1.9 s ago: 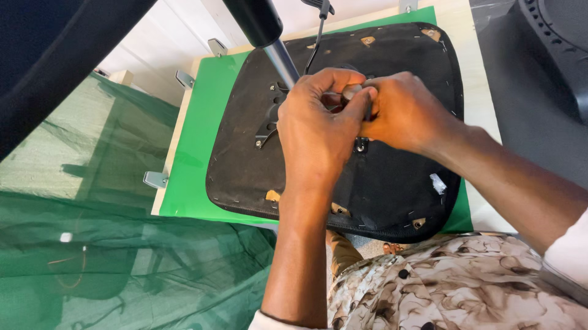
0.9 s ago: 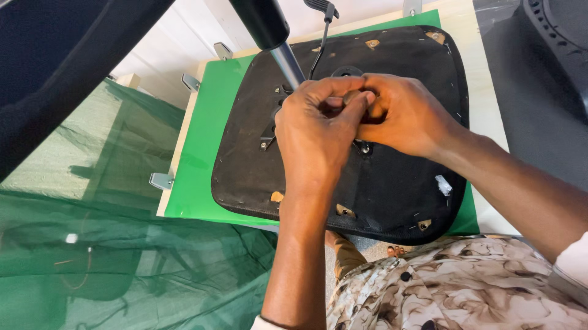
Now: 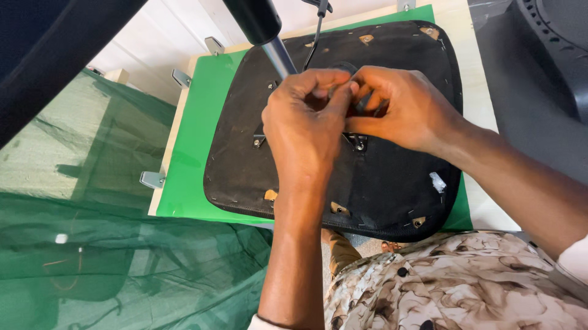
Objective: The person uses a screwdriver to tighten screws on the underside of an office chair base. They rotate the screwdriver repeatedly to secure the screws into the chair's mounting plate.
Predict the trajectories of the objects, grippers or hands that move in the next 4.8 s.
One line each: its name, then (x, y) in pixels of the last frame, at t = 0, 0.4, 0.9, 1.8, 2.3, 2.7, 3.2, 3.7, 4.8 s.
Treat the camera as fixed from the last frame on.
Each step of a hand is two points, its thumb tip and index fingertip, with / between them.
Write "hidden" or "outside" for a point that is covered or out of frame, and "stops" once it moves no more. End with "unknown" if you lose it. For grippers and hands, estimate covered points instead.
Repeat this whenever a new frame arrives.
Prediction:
red and black screwdriver: (338, 97) (357, 89) (345, 91) (346, 88) (342, 95) (345, 95) (363, 122) (320, 172) (303, 192)
left hand: (349, 88)/(337, 75) (376, 87)/(358, 69) (340, 91)/(339, 65) (367, 112)/(344, 95) (363, 115)/(341, 99) (360, 112)/(348, 105) (362, 136)/(361, 130) (323, 184)/(328, 169) (290, 203)/(290, 188)
right hand: (350, 125)/(351, 101) (362, 111)/(356, 100) (354, 113)/(337, 82) (330, 102)/(337, 78) (332, 100)/(331, 75) (335, 99)/(329, 81) (347, 104)/(383, 89) (323, 165)/(326, 143) (321, 197)/(311, 176)

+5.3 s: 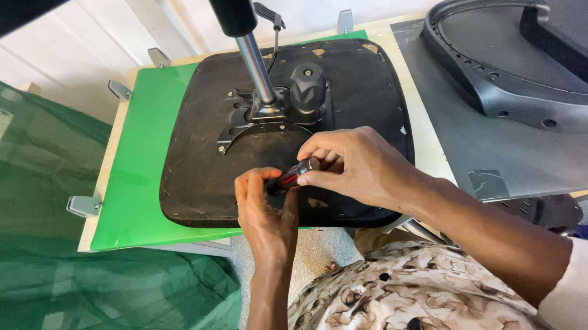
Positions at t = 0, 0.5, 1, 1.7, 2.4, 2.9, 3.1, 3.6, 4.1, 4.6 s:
red and black screwdriver: (288, 178) (293, 176) (293, 173) (292, 181) (287, 172) (287, 174) (283, 174) (286, 177) (295, 183) (302, 132)
left hand: (292, 192)/(275, 175) (308, 185)/(287, 165) (304, 186)/(290, 165) (302, 191)/(292, 173) (288, 185)/(281, 169) (293, 192)/(280, 169) (294, 187)/(283, 169) (295, 189)/(284, 172) (299, 193)/(288, 177) (249, 128)/(234, 118)
right hand: (305, 181)/(302, 159) (293, 159)/(320, 171) (296, 166)/(325, 171) (293, 169)/(322, 178) (286, 182)/(291, 148) (288, 182)/(313, 171) (291, 176)/(299, 164) (289, 185)/(290, 161) (297, 164)/(331, 195) (340, 121)/(337, 155)

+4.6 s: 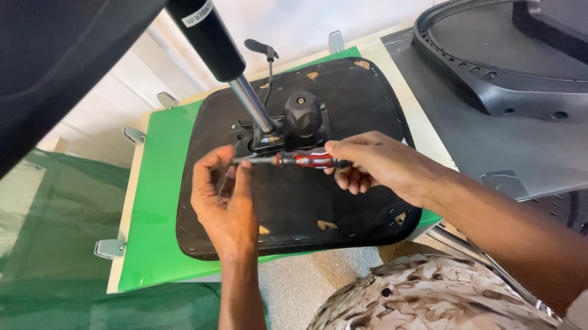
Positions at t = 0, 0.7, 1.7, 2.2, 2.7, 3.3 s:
red and black screwdriver: (296, 159) (324, 130) (342, 63) (329, 48) (319, 54) (313, 66)
left hand: (246, 162)/(231, 156) (307, 107)/(303, 95) (334, 83)/(324, 67) (332, 64)/(323, 37) (324, 72)/(322, 43) (319, 81)/(327, 51)
right hand: (331, 145)/(333, 176) (346, 161)/(342, 165) (346, 72)/(350, 48) (331, 55)/(329, 13) (314, 61)/(340, 28) (307, 77)/(297, 23)

